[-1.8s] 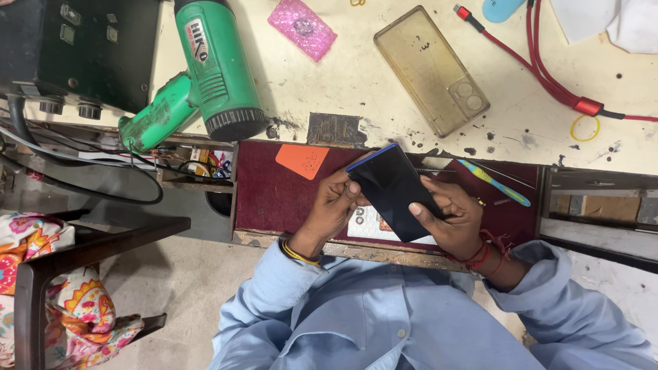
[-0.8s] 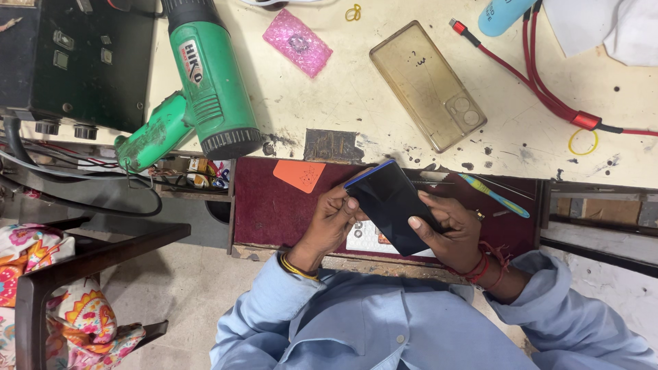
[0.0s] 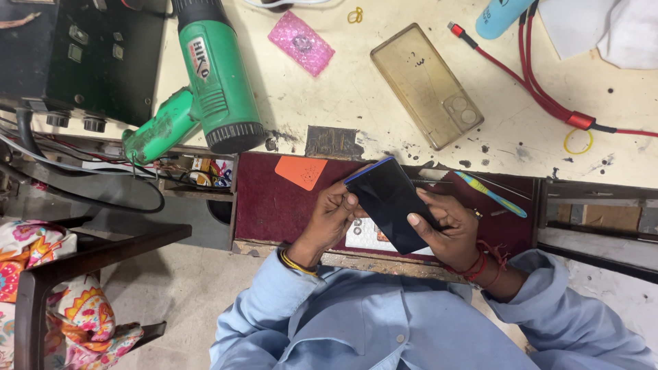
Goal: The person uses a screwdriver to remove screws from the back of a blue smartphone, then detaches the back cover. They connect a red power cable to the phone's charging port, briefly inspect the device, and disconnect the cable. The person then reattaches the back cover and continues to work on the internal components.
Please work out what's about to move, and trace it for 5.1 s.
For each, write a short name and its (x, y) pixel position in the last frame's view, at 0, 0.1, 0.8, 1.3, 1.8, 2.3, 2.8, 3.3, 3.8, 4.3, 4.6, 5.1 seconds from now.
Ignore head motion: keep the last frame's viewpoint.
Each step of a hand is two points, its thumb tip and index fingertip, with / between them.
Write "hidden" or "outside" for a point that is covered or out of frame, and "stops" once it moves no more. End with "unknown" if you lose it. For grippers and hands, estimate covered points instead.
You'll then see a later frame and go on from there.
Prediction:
left hand: (352, 195)/(369, 176) (351, 195)/(368, 179) (352, 197)/(369, 178) (351, 197)/(368, 180) (352, 197)/(369, 181) (351, 197)/(367, 188) (349, 192)/(373, 181) (318, 168)/(402, 162) (318, 168)/(402, 167) (328, 171)/(396, 182) stops
right hand: (414, 217)/(419, 191) (414, 218)/(419, 191) (414, 218)/(419, 192) (414, 218)/(419, 193) (415, 219)/(420, 193) (414, 218)/(419, 192) (415, 217)/(419, 191) (411, 214)/(416, 186) (409, 217)/(414, 191) (406, 221)/(410, 198) stops

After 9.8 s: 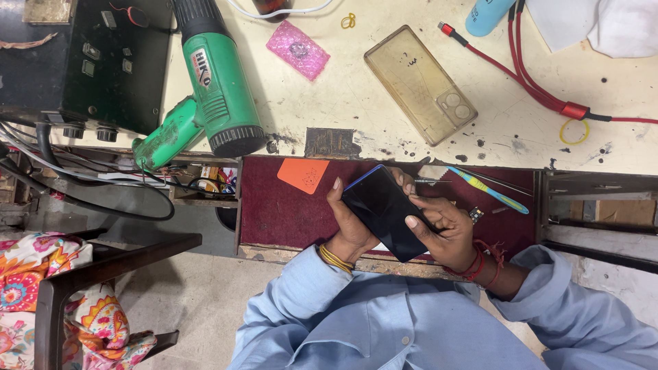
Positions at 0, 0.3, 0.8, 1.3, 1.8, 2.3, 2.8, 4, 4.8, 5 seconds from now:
blue smartphone: (391, 213) (405, 200) (385, 189) (361, 183) (370, 166) (378, 167) (376, 167) (385, 177) (399, 215) (399, 212)
red multi-head charging cable: (574, 111) (574, 111) (576, 105) (609, 142) (598, 200) (593, 201) (593, 200) (591, 205) (600, 208) (600, 208)
left hand: (332, 176)/(395, 186) (355, 192)/(420, 166) (364, 176)/(399, 157) (323, 172)/(359, 140) (330, 153)/(352, 120) (336, 153)/(359, 120) (334, 156)/(357, 120) (358, 178)/(375, 135) (370, 240)/(370, 189) (368, 237)/(369, 188)
right hand: (411, 221)/(412, 201) (430, 210)/(442, 187) (467, 81)/(479, 54) (575, 96)/(576, 82) (468, 205)/(471, 193) (466, 204)/(470, 192) (466, 205)/(471, 192) (444, 201)/(453, 165) (442, 233)/(429, 218) (434, 237)/(425, 223)

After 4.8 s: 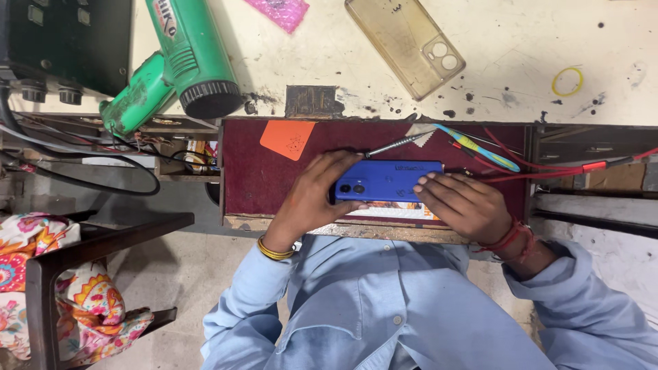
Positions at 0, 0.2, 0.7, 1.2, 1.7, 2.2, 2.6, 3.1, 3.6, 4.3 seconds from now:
blue phone back cover: (389, 181) (389, 178) (390, 184) (390, 182) (390, 185) (389, 186) (389, 184) (395, 169) (364, 186) (360, 80)
left hand: (360, 209)/(359, 156) (358, 206)/(358, 155) (361, 212)/(364, 158) (363, 210)/(363, 159) (364, 212)/(362, 157) (363, 213)/(363, 157) (364, 215)/(362, 156) (359, 214)/(345, 142) (304, 187)/(309, 180) (294, 111)/(279, 86)
right hand: (432, 199)/(419, 185) (424, 204)/(415, 190) (414, 212)/(414, 163) (419, 210)/(412, 169) (419, 212)/(415, 171) (417, 214)/(413, 170) (425, 209)/(412, 170) (442, 181)/(448, 160) (425, 204)/(424, 174) (422, 155)/(423, 142)

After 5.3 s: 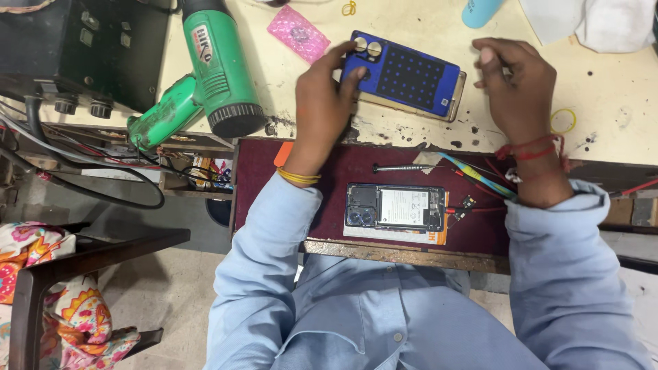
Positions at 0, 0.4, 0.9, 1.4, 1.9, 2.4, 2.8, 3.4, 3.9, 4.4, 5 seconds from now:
small metal screwdriver: (401, 168) (396, 170) (408, 190) (401, 181) (389, 187) (386, 186) (387, 187) (388, 188) (389, 189) (392, 179) (387, 182)
left hand: (357, 80)/(346, 52) (357, 140)/(353, 131) (364, 240)/(369, 182) (367, 240)/(372, 185) (368, 240)/(373, 185) (367, 239)/(368, 185) (364, 232)/(372, 189) (364, 198)/(369, 185) stops
right hand: (479, 54)/(473, 48) (419, 186)/(403, 172) (412, 192)/(414, 179) (396, 186)/(403, 165) (386, 197)/(396, 182) (380, 202)/(372, 180) (383, 201)/(376, 179) (382, 203)/(382, 182) (387, 196)/(385, 175) (392, 189)/(387, 165) (385, 198)/(382, 172)

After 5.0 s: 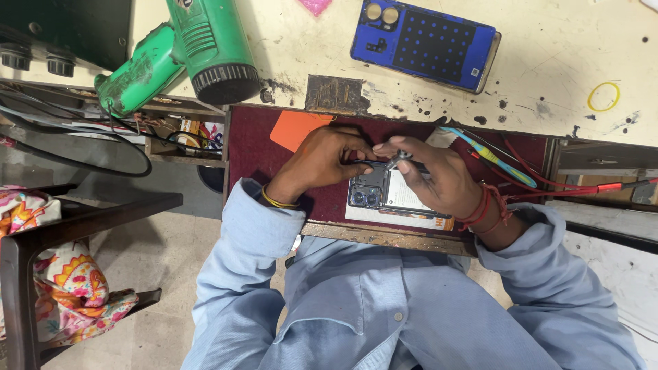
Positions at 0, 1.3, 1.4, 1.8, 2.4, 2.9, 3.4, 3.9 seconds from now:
small metal screwdriver: (398, 159) (402, 157) (402, 158) (406, 157) (412, 158) (407, 159) (409, 159) (399, 173)
left hand: (366, 174)/(372, 157) (366, 174)/(371, 160) (368, 174)/(373, 159) (375, 183)/(381, 164) (391, 109)/(380, 106) (417, 56)/(422, 43) (372, 138)/(370, 127) (363, 170)/(360, 160)
right hand: (392, 174)/(391, 146) (399, 164)/(400, 135) (400, 164)/(401, 134) (406, 162)/(412, 132) (406, 164)/(412, 133) (399, 165)/(405, 137) (400, 168)/(407, 134) (392, 182)/(394, 158)

